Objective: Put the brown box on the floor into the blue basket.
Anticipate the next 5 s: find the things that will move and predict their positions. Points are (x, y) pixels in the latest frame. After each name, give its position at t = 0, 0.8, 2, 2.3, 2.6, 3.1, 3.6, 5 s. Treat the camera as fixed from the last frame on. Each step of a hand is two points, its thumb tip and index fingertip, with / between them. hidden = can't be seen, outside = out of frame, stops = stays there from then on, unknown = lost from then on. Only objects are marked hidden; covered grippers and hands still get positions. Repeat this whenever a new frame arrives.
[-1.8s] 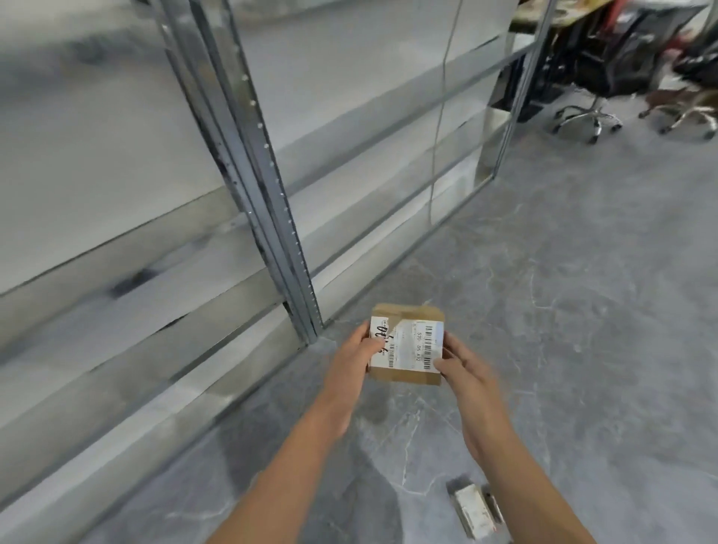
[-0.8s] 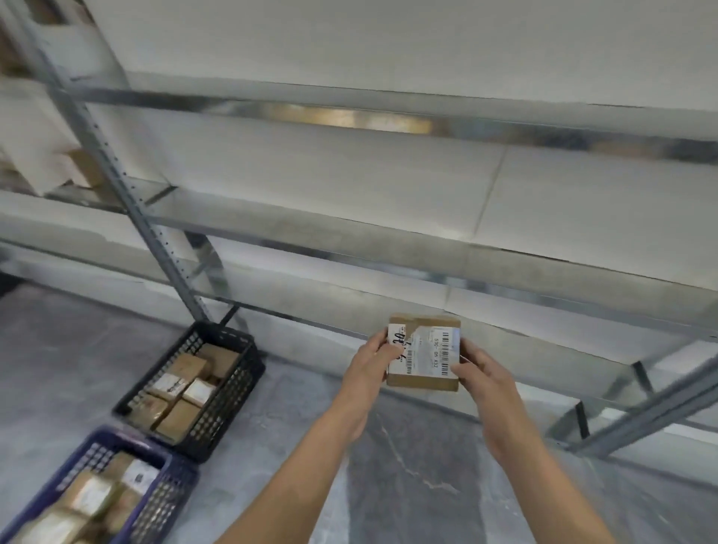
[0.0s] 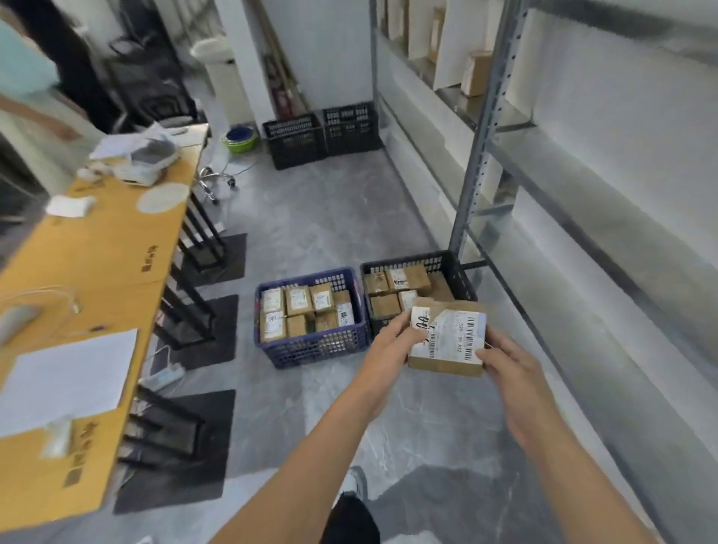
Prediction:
small brown box with white label and black handwritten number: (448, 335) (309, 271) (315, 300) (316, 311) (315, 314) (315, 316) (318, 316) (324, 297)
left hand: (425, 333)/(431, 311) (300, 280)/(302, 278) (311, 294)/(310, 306) (313, 308)/(310, 315) (313, 312)/(310, 318) (320, 316)/(314, 317) (319, 312)/(315, 316) (317, 215)/(316, 217)
right hand: (477, 351)/(472, 321) (332, 281)/(324, 268) (328, 307)/(326, 305) (326, 316)/(325, 314) (322, 316)/(325, 319) (325, 318)/(325, 320) (328, 320)/(327, 320) (345, 222)/(348, 219)

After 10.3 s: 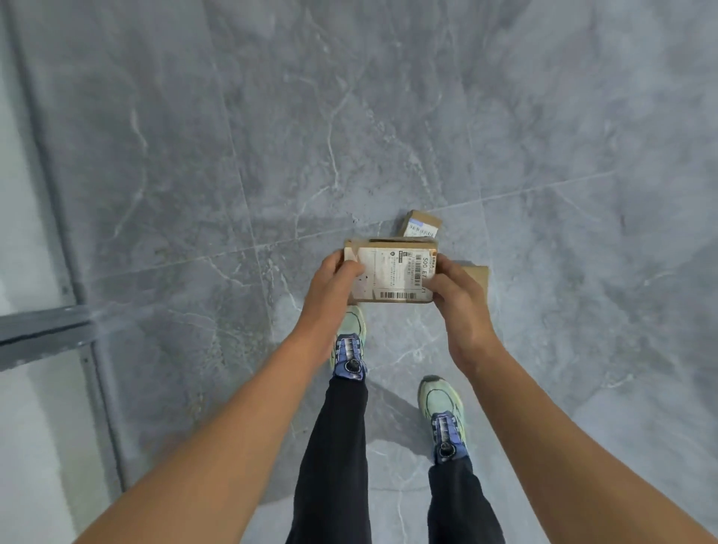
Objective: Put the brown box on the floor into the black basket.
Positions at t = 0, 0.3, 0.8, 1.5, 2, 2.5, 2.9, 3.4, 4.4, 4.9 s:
small brown box with large white barcode label: (390, 270) (401, 257) hidden hidden hidden hidden hidden hidden outside outside
left hand: (361, 267)/(369, 257) (310, 298)/(347, 260) unknown
right hand: (427, 283)/(417, 257) (520, 292)/(482, 208) unknown

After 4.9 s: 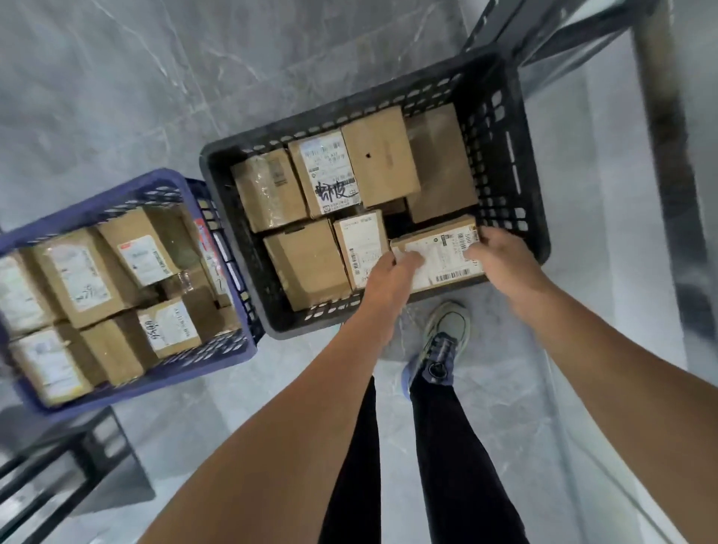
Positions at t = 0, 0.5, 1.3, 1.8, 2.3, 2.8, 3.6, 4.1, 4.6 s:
small brown box with large white barcode label: (439, 256) (430, 245) (426, 240) (428, 248) (428, 248) (428, 248) hidden hidden hidden
left hand: (422, 254)/(407, 256) (429, 248)/(410, 249) (426, 251)/(408, 243) (442, 219)/(414, 203) unknown
right hand: (467, 253)/(458, 240) (447, 242)/(450, 250) (447, 239)/(445, 245) (493, 219)/(483, 220) unknown

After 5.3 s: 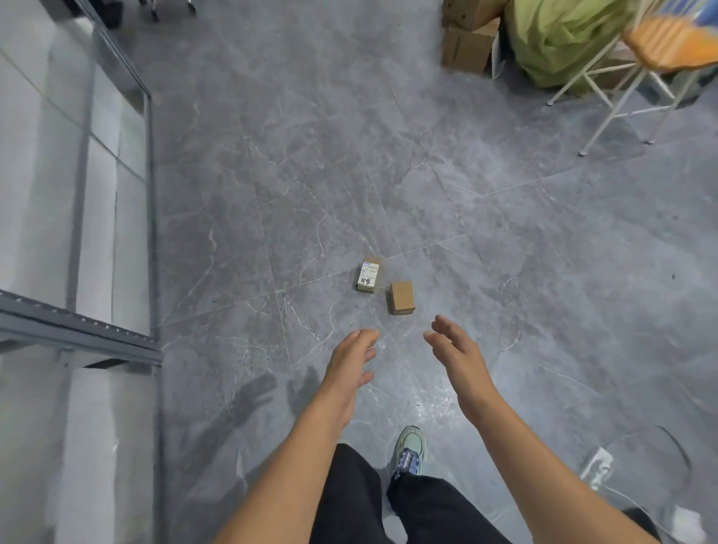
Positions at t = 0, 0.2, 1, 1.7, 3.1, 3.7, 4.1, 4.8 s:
plain brown cardboard box: (402, 297) (402, 297) (402, 297) (403, 297) (306, 184) (62, 382) outside outside
left hand: (375, 332)/(379, 332) (383, 293)/(384, 296) (386, 261)/(386, 264) (399, 288)/(398, 295) (292, 184)/(292, 170) (11, 426)/(3, 412) outside outside
right hand: (426, 334)/(433, 316) (427, 295)/(435, 285) (408, 265)/(416, 268) (410, 292)/(411, 296) (317, 171)/(305, 163) (76, 369)/(25, 376) outside outside

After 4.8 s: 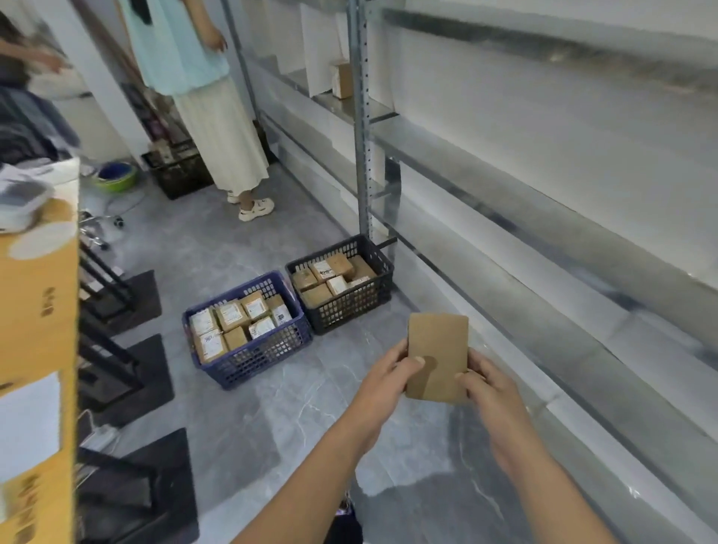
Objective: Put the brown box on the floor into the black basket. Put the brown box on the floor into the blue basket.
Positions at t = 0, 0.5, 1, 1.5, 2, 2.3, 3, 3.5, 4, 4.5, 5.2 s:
plain brown cardboard box: (438, 357) (383, 295) (376, 262) (379, 249) (373, 254) (374, 265) (368, 278) (366, 278) (367, 286) stops
left hand: (421, 360)/(431, 339) (352, 271)/(360, 260) (356, 224)/(358, 223) (361, 202)/(362, 210) (350, 216)/(352, 218) (353, 230)/(354, 236) (357, 241)/(356, 253) (357, 248)/(353, 254) (348, 232)/(344, 239) (329, 178)/(324, 186) (357, 121)/(360, 125)
right hand: (460, 377)/(452, 345) (382, 285)/(371, 266) (378, 232)/(373, 219) (379, 213)/(376, 207) (362, 211)/(362, 219) (366, 229)/(364, 234) (361, 248)/(360, 253) (358, 246)/(359, 253) (355, 229)/(357, 235) (342, 176)/(340, 177) (382, 123)/(388, 125)

